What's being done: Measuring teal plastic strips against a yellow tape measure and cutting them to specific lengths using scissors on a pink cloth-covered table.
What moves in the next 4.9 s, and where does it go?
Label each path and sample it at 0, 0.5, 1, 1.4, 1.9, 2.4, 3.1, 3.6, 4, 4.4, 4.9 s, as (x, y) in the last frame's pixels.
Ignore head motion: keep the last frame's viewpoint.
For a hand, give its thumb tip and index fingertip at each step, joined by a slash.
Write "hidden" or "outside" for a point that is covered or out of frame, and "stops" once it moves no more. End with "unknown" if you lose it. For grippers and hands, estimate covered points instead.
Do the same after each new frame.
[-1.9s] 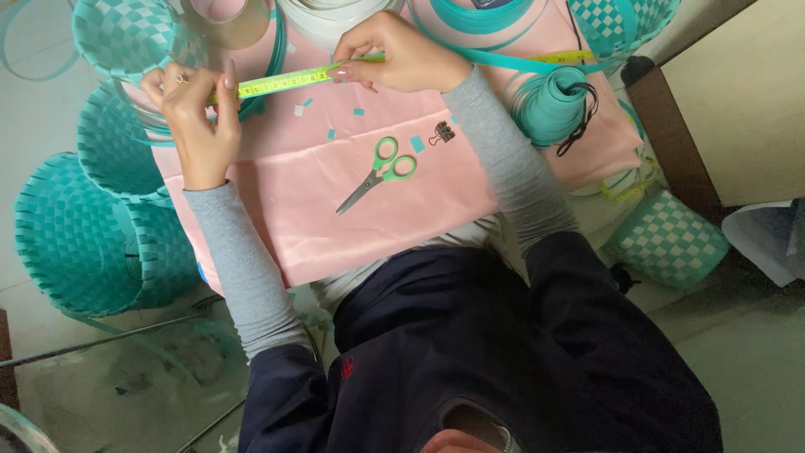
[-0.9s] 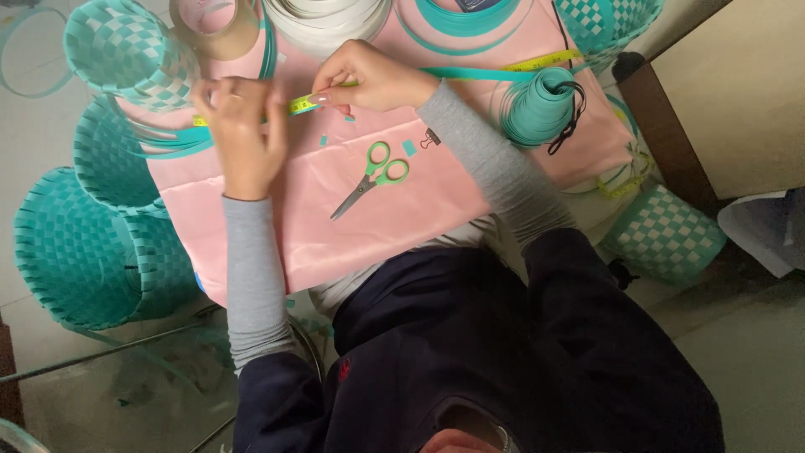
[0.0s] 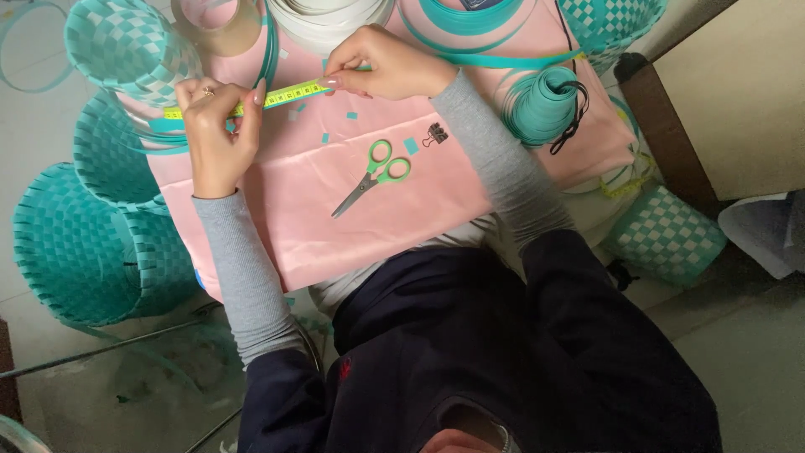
yellow tape measure: (292, 93) (291, 94) (308, 98) (295, 90) (297, 84) (312, 97) (312, 89) (315, 91) (326, 96) (319, 100) (361, 88)
long teal plastic strip: (491, 60) (486, 61) (468, 68) (491, 55) (490, 47) (465, 56) (462, 39) (463, 36) (461, 37) (434, 53) (398, 66)
left hand: (256, 87)/(256, 117) (253, 89)/(257, 101) (287, 90)/(295, 110) (251, 87)/(265, 111) (242, 88)/(259, 109) (283, 93)/(279, 55) (274, 88)/(285, 110) (270, 91)/(286, 102) (302, 93)/(309, 121) stops
right hand: (324, 82)/(339, 93) (322, 83)/(335, 96) (316, 94)/(327, 105) (329, 79)/(335, 90) (337, 66)/(348, 83) (336, 84)/(353, 89) (335, 79)/(337, 89) (335, 79)/(340, 91) (337, 88)/(337, 101) (337, 111)/(334, 104) (398, 175)/(391, 167)

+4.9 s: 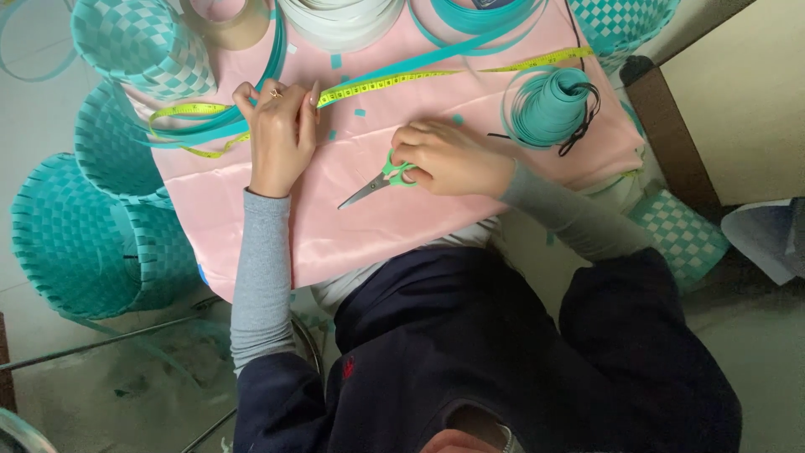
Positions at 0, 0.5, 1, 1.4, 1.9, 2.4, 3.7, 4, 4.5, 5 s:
yellow tape measure: (371, 86) (368, 91) (383, 166) (389, 175) (386, 178) (387, 180) (381, 162) (431, 145) (436, 130) (433, 136)
green-handled scissors: (384, 180) (407, 183) (373, 233) (368, 227) (367, 227) (369, 226) (378, 228) (377, 226) stops
long teal plastic strip: (409, 64) (406, 66) (405, 158) (401, 175) (399, 177) (399, 178) (400, 171) (406, 173) (401, 166) (404, 167)
left hand: (307, 92)/(312, 120) (304, 97)/(308, 128) (332, 176)/(325, 209) (335, 188)/(331, 220) (335, 191)/(330, 224) (338, 192)/(334, 225) (329, 198)/(345, 191) (340, 202)/(351, 212) stops
right hand: (405, 174)/(398, 166) (412, 196)/(397, 166) (376, 277)/(352, 243) (368, 261)/(351, 237) (367, 261)/(351, 239) (368, 262)/(353, 240) (375, 263)/(362, 238) (378, 263)/(363, 236) (375, 257)/(368, 237) (373, 255)/(370, 236)

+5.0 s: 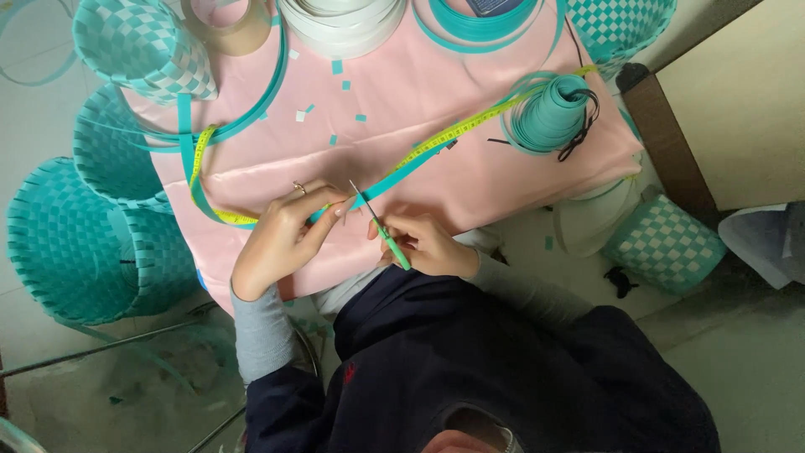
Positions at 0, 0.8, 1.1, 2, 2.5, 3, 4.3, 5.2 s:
yellow tape measure: (434, 141) (446, 144) (437, 153) (416, 176) (382, 190) stops
green-handled scissors: (380, 225) (383, 228) (382, 228) (382, 222) (379, 220) (379, 218) (379, 219) (332, 216)
long teal plastic strip: (405, 171) (409, 181) (409, 186) (412, 143) stops
short teal plastic strip: hidden hidden hidden (211, 184) (218, 229) hidden (278, 62) (279, 61)
left hand: (342, 205)/(349, 211) (351, 209)/(361, 223) (354, 210)/(361, 226) (350, 212)/(360, 217) (212, 325)/(214, 319) unknown
right hand: (374, 260)/(371, 240) (377, 261)/(377, 246) (373, 264)/(376, 248) (370, 259)/(373, 243) (374, 257)/(368, 235) (374, 254)/(368, 235) (374, 259)/(368, 235) (360, 209)/(333, 192)

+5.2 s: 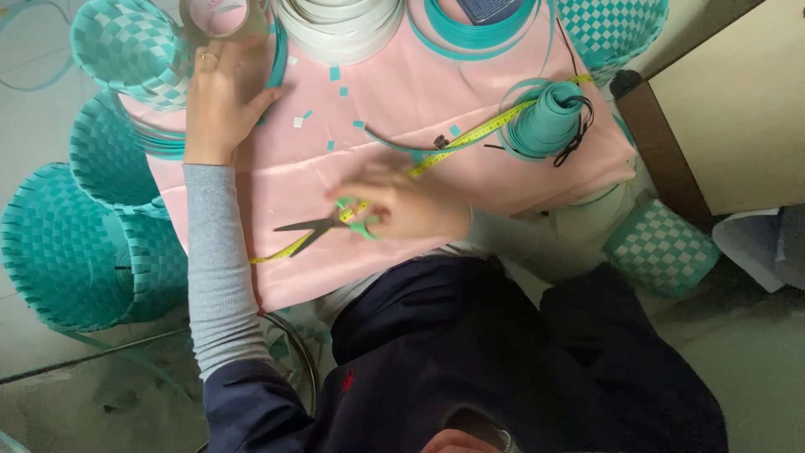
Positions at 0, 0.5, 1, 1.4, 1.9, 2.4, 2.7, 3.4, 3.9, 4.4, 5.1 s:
green-handled scissors: (330, 223) (335, 117) (338, 126) stops
long teal plastic strip: (409, 148) (409, 148) (409, 148) (409, 149) (458, 110) (402, 120) (402, 120) (410, 126) (415, 127) (366, 35) (318, 89)
left hand: (282, 86)/(253, 41) (230, 37)/(221, 11) (330, 81)/(329, 63) (332, 83)/(330, 63) (335, 88)/(337, 71) (329, 91)/(330, 64) (329, 88)/(329, 65) (331, 85)/(331, 68) (332, 85)/(331, 70) (330, 82)/(329, 63) (303, 78)/(302, 59)
right hand: (358, 216)/(331, 199) (366, 116)/(323, 88) (340, 112)/(336, 112) (343, 131)/(377, 122) (334, 104)/(337, 102) (373, 51)/(374, 37) (374, 58)/(386, 27) (416, 53)/(419, 54) (396, 35)/(405, 39) (360, 50)/(358, 27) (342, 94)/(331, 89)

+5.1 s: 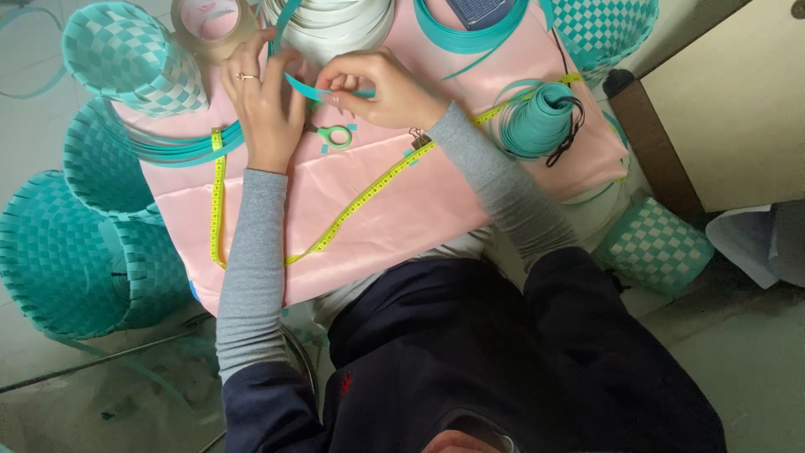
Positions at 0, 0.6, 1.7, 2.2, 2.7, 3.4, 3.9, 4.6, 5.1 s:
yellow tape measure: (365, 196) (365, 196) (388, 131) (471, 73) (489, 76) (520, 81) (538, 98) hidden hidden
long teal plastic strip: (308, 91) (311, 68) (422, 73) (441, 69) (432, 118) (431, 95) (459, 107) (378, 39) (369, 38)
left hand: (295, 80)/(294, 61) (251, 61)/(256, 58) (371, 134)/(348, 127) (389, 128)/(379, 121) (357, 125)/(366, 116) (342, 126)/(347, 117) (344, 131)/(363, 102) (284, 79)/(264, 78) (266, 78)/(244, 81)
right hand: (334, 96)/(324, 91) (324, 64)/(324, 52) (396, 133)/(400, 132) (530, 46)/(530, 39) unknown

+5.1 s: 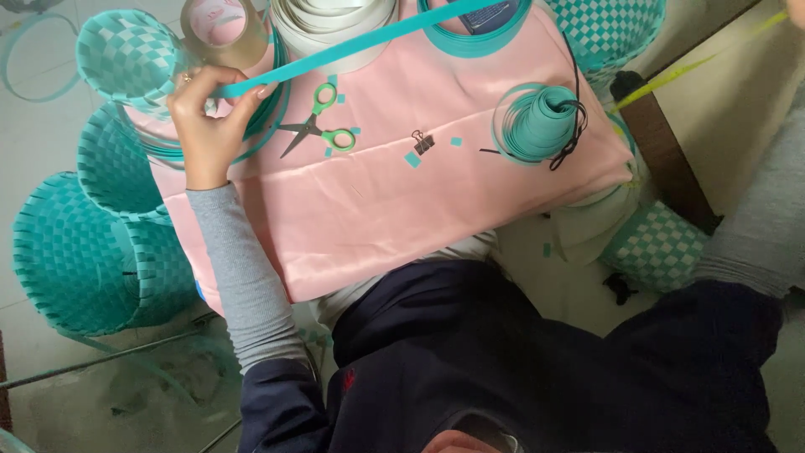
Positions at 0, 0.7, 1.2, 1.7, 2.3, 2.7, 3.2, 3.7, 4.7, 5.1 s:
yellow tape measure: hidden (483, 93) (449, 88) (444, 87) (445, 90) (446, 89) (447, 90) (338, 72) (332, 73) (320, 74)
long teal plastic strip: (365, 42) (483, 83) (458, 74) (467, 79) (473, 84) (476, 82) (476, 85) (470, 70) (470, 87) (470, 87)
left hand: (268, 81)/(246, 85) (333, 101)/(318, 98) (330, 112)/(302, 49) (308, 76)/(310, 81) (321, 80)/(320, 82) (328, 83)/(317, 80) (322, 77)/(317, 87) (286, 71)/(297, 93) (289, 62)/(282, 57) (259, 57)/(254, 52)

